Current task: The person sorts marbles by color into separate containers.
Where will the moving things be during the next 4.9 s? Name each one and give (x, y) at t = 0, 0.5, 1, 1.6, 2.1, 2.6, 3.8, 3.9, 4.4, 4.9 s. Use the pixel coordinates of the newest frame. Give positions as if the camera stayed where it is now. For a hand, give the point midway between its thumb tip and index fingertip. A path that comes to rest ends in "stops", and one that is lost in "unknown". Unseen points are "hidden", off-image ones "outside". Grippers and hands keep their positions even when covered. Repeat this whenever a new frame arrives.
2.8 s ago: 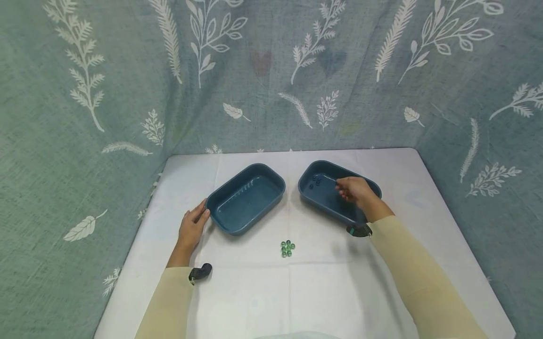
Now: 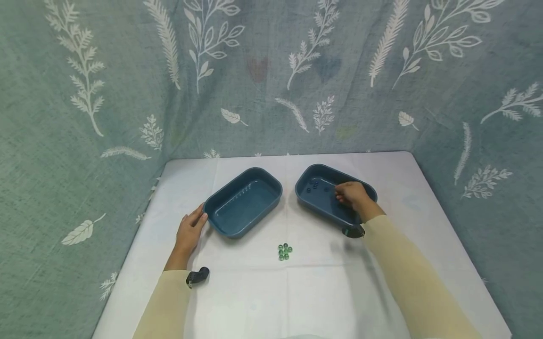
left hand: (196, 207) (196, 207) (196, 207) (195, 215) (195, 237) (231, 239) (265, 244) (267, 244) (271, 245) (272, 247)
right hand: (325, 188) (333, 189) (347, 192) (374, 196) (372, 197) (365, 197) stops

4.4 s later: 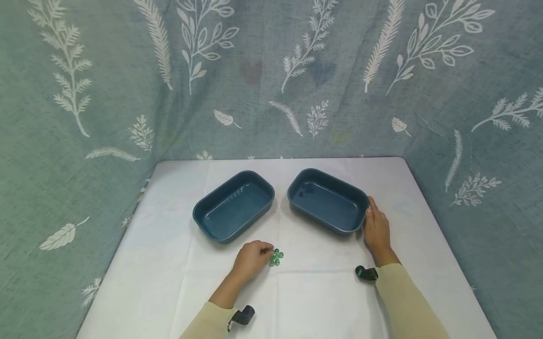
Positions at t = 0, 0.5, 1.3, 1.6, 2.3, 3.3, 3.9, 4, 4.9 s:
green glass marble: (272, 251) (272, 252) (268, 251) (264, 251) (254, 233) (240, 191) (245, 183) stops
left hand: (263, 250) (264, 252) (258, 249) (255, 247) (245, 232) (230, 193) (234, 182) stops

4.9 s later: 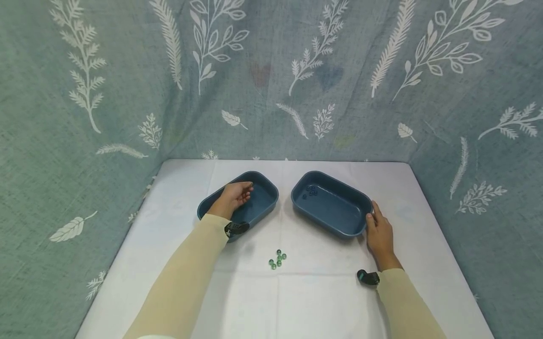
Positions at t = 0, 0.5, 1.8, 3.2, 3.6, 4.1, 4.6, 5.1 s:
left hand: (242, 183) (243, 186) (242, 187) (255, 211) (262, 231) (262, 249) (262, 254) (263, 259)

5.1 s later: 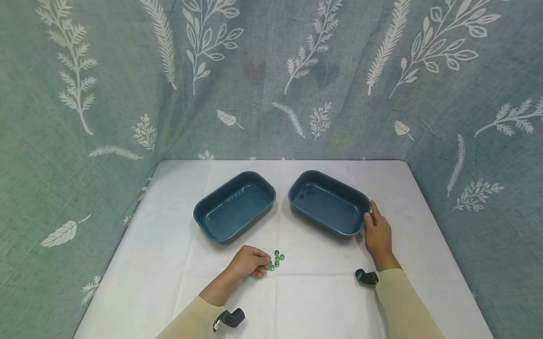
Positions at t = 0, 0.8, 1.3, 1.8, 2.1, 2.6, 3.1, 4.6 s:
green glass marble: (270, 263) (272, 263) (270, 263) (266, 260) (262, 253) (256, 235) (252, 229) (243, 193)
left hand: (260, 260) (263, 262) (260, 261) (256, 254) (252, 247) (247, 229) (243, 223) (235, 192)

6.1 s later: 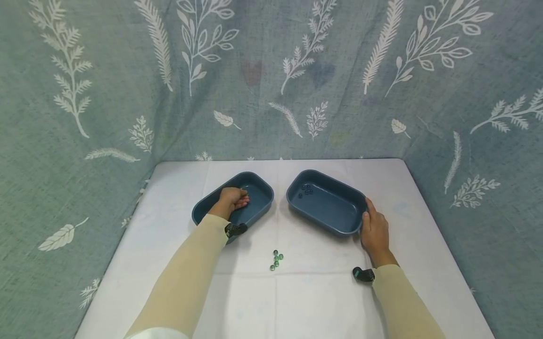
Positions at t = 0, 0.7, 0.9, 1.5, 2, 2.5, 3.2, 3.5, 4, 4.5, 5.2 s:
green glass marble: (246, 193) hidden hidden hidden hidden (258, 198) hidden hidden hidden hidden hidden
left hand: (237, 192) (236, 192) (237, 188) (236, 192) (240, 210) (254, 232) (259, 247) (264, 249) (267, 251) (265, 251) (262, 241)

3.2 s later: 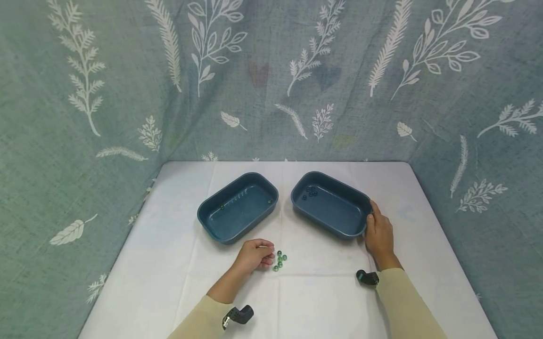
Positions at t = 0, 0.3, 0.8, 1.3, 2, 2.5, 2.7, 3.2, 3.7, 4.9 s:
green glass marble: (279, 253) (279, 253) (281, 253) (280, 252) (277, 246) (271, 232) (270, 228) (263, 206) (258, 200) (249, 199)
left hand: (263, 247) (268, 249) (271, 251) (270, 250) (267, 241) (262, 228) (260, 222) (254, 203) (249, 196) (240, 196)

